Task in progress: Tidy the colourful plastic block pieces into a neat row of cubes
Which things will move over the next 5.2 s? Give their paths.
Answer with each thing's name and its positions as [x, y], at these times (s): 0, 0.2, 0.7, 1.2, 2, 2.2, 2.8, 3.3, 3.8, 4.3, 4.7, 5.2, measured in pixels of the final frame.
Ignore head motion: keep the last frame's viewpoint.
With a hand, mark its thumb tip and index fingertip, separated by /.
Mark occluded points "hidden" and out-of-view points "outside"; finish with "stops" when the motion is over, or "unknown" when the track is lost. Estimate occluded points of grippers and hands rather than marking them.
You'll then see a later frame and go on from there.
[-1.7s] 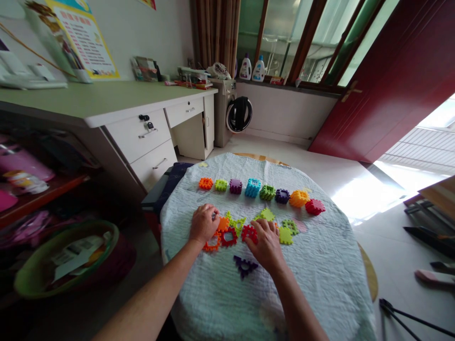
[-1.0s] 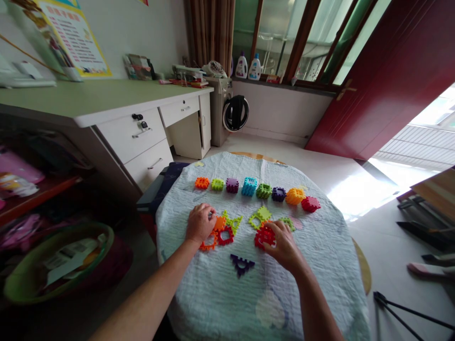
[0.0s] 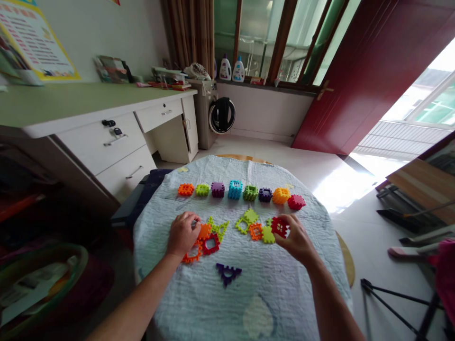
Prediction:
red square window piece: [281, 227] [306, 210] [301, 197] stops
solid orange square piece: [204, 231] [204, 231] [204, 231] [204, 231] [204, 231] [204, 231] [201, 228] [196, 221] stops
orange square piece with round hole: [192, 252] [192, 252] [192, 252] [192, 252] [192, 252] [192, 252] [192, 252] [192, 252] [193, 248] [187, 246] [188, 246] [195, 219]
left hand: [198, 222]/[200, 223] [198, 222]/[200, 222] [198, 222]/[199, 222] [198, 222]/[199, 222] [198, 223]/[201, 223] [199, 225]/[202, 224] [207, 232]/[205, 223] [194, 221]/[196, 218] [195, 254]/[198, 252] [192, 252]/[191, 234] [189, 253]/[191, 243] [198, 227]/[199, 217]
right hand: [277, 233]/[276, 221] [300, 215]/[301, 205] [300, 204]/[298, 196] [300, 204]/[294, 193] [277, 227]/[276, 223] stops

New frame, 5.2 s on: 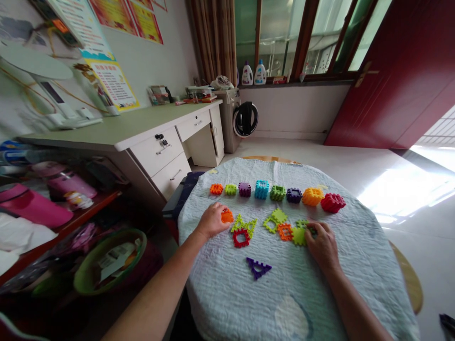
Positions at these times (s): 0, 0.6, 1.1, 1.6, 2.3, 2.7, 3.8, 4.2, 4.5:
solid orange square piece: [227, 218] [228, 218] [221, 211] [216, 188] [218, 187] hidden hidden hidden hidden
orange square piece with round hole: [225, 215] [228, 215] [221, 210] [215, 185] stops
solid lime square piece: [299, 237] [299, 237] [299, 237] [299, 237] [299, 237] [299, 237] [300, 237] [299, 235] [283, 213]
left hand: [228, 222]/[228, 213] [229, 223]/[228, 216] [222, 216]/[223, 207] [214, 193]/[216, 184] [216, 193]/[220, 185] [226, 208]/[229, 194] [233, 222]/[234, 217] stops
right hand: [307, 230]/[305, 226] [307, 230]/[306, 227] [307, 230]/[306, 228] [308, 230]/[307, 227] [308, 230]/[307, 228] [308, 230]/[307, 226] [292, 239]/[295, 226] [297, 239]/[295, 226] [279, 214]/[284, 208]

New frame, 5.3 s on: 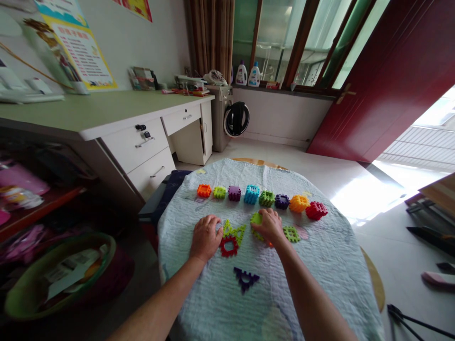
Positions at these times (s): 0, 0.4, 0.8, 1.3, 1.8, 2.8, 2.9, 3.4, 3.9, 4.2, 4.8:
solid lime square piece: [256, 219] [256, 219] [231, 204] [218, 190] stops
solid lime square piece: [256, 221] [256, 220] [231, 205] [217, 191] hidden hidden hidden hidden hidden hidden hidden
green square lattice piece: [291, 234] [291, 234] [291, 234] [291, 234] [291, 234] [291, 234] [291, 234] [292, 235] [281, 207] [269, 193] [268, 196]
orange square window piece: [270, 243] [270, 243] [270, 243] [270, 243] [270, 243] [274, 246] [274, 244] [279, 249] stops
right hand: [254, 223]/[259, 215] [254, 223]/[259, 216] [229, 211]/[230, 199] [216, 194]/[220, 188] [256, 206]/[256, 197] [268, 242]/[268, 246] [272, 241]/[269, 243] [287, 235]/[296, 228] [281, 214]/[281, 200] [273, 200]/[270, 185] [283, 233]/[282, 222]

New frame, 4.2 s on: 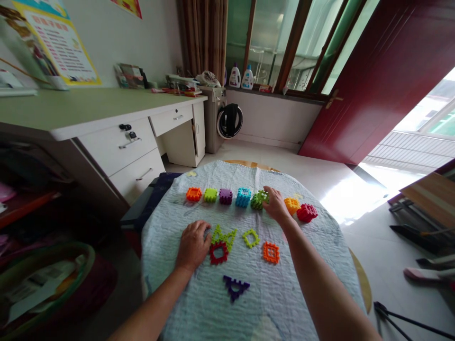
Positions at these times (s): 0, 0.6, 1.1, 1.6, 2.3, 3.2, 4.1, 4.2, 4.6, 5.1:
orange square window piece: [271, 253] [271, 253] [275, 242] [275, 251] [248, 262] [249, 266] [191, 190] stops
left hand: [209, 234]/[211, 229] [209, 234]/[211, 229] [209, 234]/[211, 230] [209, 234]/[211, 230] [207, 231]/[209, 228] [247, 276]/[246, 260] [186, 196]/[191, 188] [187, 196]/[192, 188] [187, 195]/[196, 185] [215, 259]/[220, 245]
right hand: [265, 202]/[262, 188] [275, 237]/[273, 226] [274, 246]/[272, 241] [278, 244]/[280, 234] [251, 253]/[253, 233] [271, 233]/[270, 229] stops

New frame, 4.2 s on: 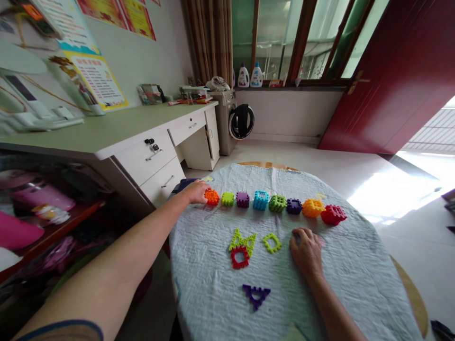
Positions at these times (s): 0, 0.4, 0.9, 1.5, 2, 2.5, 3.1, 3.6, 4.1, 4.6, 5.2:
red square piece with round hole: [240, 258] [240, 258] [240, 258] [236, 251] [243, 262] [242, 261] [337, 212] stops
left hand: [206, 201]/[210, 193] [206, 200]/[213, 190] [236, 264]/[240, 250] [231, 255]/[237, 251] [224, 259]/[229, 250] [220, 260]/[227, 255] stops
right hand: [294, 237]/[292, 233] [294, 237]/[292, 233] [294, 237]/[292, 233] [293, 237]/[293, 233] [294, 237]/[293, 231] [242, 273]/[240, 253] [333, 219]/[334, 209] [340, 216]/[337, 203] [283, 253]/[276, 244] [271, 250]/[269, 235] [271, 245]/[268, 231]

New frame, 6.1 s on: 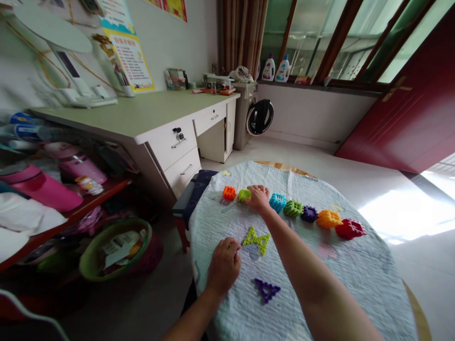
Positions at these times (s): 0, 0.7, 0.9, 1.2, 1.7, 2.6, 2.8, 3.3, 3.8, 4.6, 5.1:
lime triangle piece: [262, 242] [264, 243] [270, 241] [268, 239] [248, 237] [266, 239] [267, 240] [268, 240] [269, 240] [270, 239] [273, 240]
lime triangle piece: [250, 238] [250, 238] [250, 238] [250, 238] [250, 238] [260, 245] [260, 245] [263, 242] [264, 242] [269, 246] [270, 245]
left hand: [234, 255]/[241, 251] [235, 254]/[241, 250] [235, 254]/[241, 250] [235, 254]/[241, 251] [234, 255]/[241, 251] [253, 260]/[249, 242] [264, 259]/[259, 237] [261, 249]/[266, 233] [266, 250]/[265, 231] [268, 241]/[265, 243] [274, 253]/[271, 235]
right hand: [245, 199]/[245, 190] [263, 249]/[260, 241] [270, 245]/[265, 239] [275, 242]/[272, 239] [253, 238]/[244, 236] [270, 255]/[260, 245] [279, 253]/[271, 244] [291, 254]/[284, 248] stops

